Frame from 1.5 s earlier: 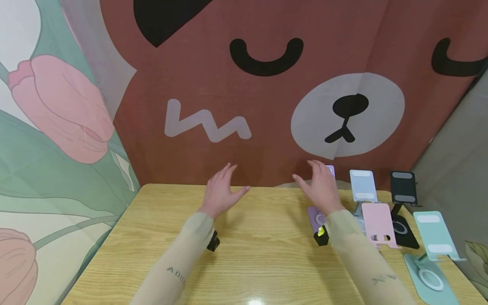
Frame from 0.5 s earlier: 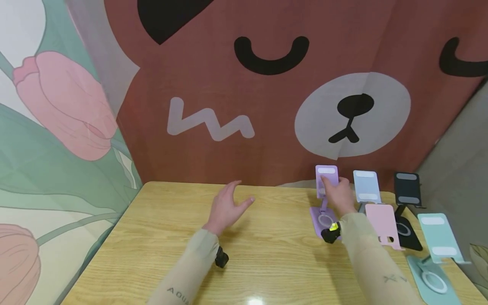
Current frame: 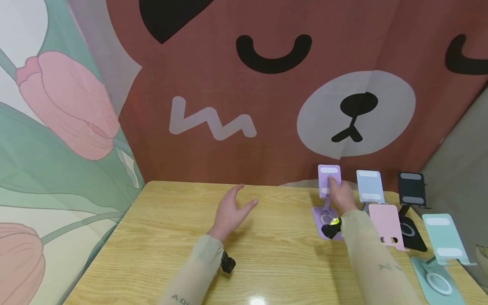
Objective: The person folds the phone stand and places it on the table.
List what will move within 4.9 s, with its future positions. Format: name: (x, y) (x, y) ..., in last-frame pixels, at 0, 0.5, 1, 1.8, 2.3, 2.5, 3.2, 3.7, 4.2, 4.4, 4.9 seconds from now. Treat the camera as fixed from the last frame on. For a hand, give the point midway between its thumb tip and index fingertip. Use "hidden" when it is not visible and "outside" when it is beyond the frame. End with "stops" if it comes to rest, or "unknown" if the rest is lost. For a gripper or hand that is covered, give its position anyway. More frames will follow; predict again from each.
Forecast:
purple phone stand: (326, 192) (324, 191) (317, 190) (306, 179) (296, 170) (291, 167) (276, 174) (278, 177) (279, 180) stops
left hand: (252, 192) (254, 195) (256, 195) (260, 197) (266, 198) (269, 198) (269, 202) stops
right hand: (340, 181) (339, 179) (329, 175) (316, 165) (305, 157) (298, 156) (282, 161) (284, 154) stops

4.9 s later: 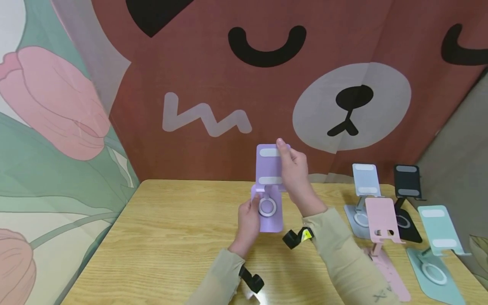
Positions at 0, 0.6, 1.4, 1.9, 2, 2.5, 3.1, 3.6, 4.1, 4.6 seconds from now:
purple phone stand: (268, 180) (267, 183) (268, 184) (269, 186) (268, 186) (267, 190) (265, 193) (264, 195) (264, 197) (262, 200)
right hand: (276, 150) (276, 153) (278, 154) (277, 156) (277, 157) (276, 161) (274, 165) (273, 169) (271, 171) (270, 175)

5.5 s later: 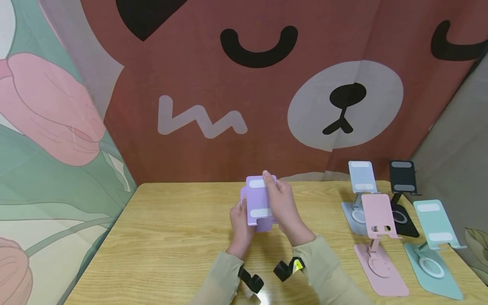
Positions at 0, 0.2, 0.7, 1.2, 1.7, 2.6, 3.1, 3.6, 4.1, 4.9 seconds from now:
left hand: (252, 203) (253, 201) (252, 202) (252, 202) (251, 198) (248, 189) (258, 192) (257, 194) stops
right hand: (265, 180) (264, 181) (265, 183) (264, 183) (262, 181) (270, 187) (270, 187) (269, 189) stops

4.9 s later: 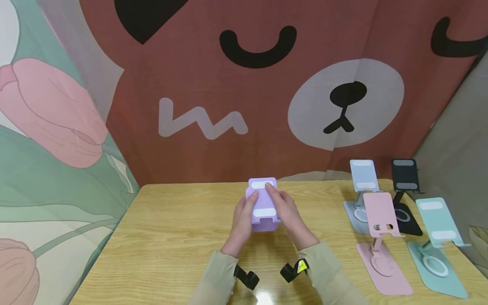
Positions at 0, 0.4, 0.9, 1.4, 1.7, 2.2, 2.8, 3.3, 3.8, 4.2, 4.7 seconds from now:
purple phone stand: (264, 204) (263, 205) (263, 207) (263, 208) (263, 209) (263, 209) (264, 209) (260, 206) (248, 202) (233, 200) (211, 202)
left hand: (259, 196) (259, 197) (259, 197) (259, 198) (260, 199) (259, 199) (261, 198) (256, 195) (244, 193) (228, 191) (206, 193)
right hand: (271, 191) (271, 192) (271, 194) (271, 195) (272, 196) (271, 197) (271, 197) (279, 191) (292, 188) (311, 184) (338, 179)

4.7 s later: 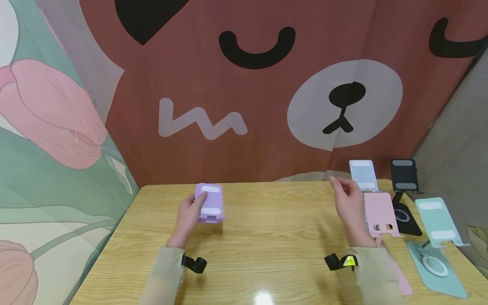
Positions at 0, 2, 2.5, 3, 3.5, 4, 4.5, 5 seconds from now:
purple phone stand: (210, 202) hidden (154, 224) (155, 225) (151, 224) stops
pink phone stand: (381, 232) (381, 232) (377, 232) (377, 232) (376, 232) (362, 228) (344, 221) (328, 215)
right hand: (338, 179) (392, 200) (387, 200) unknown

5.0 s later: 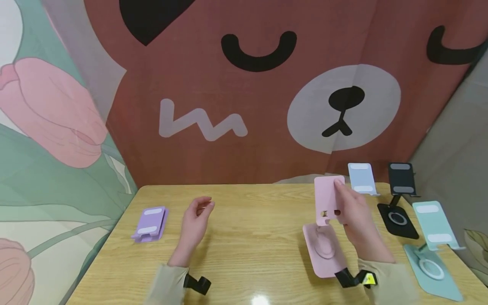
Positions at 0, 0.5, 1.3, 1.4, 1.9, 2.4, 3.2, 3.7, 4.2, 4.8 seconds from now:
pink phone stand: (327, 217) (308, 207) (283, 195) (281, 194) (273, 195) (270, 194) (266, 184) (263, 186) (258, 194) (257, 199)
left hand: (213, 201) (234, 207) (262, 213) (264, 213) (263, 217) (262, 210) (255, 201) (254, 200) (250, 196) (249, 196)
right hand: (336, 182) (321, 171) (293, 161) (292, 160) (285, 161) (284, 157) (279, 150) (277, 158) (269, 170) (265, 176)

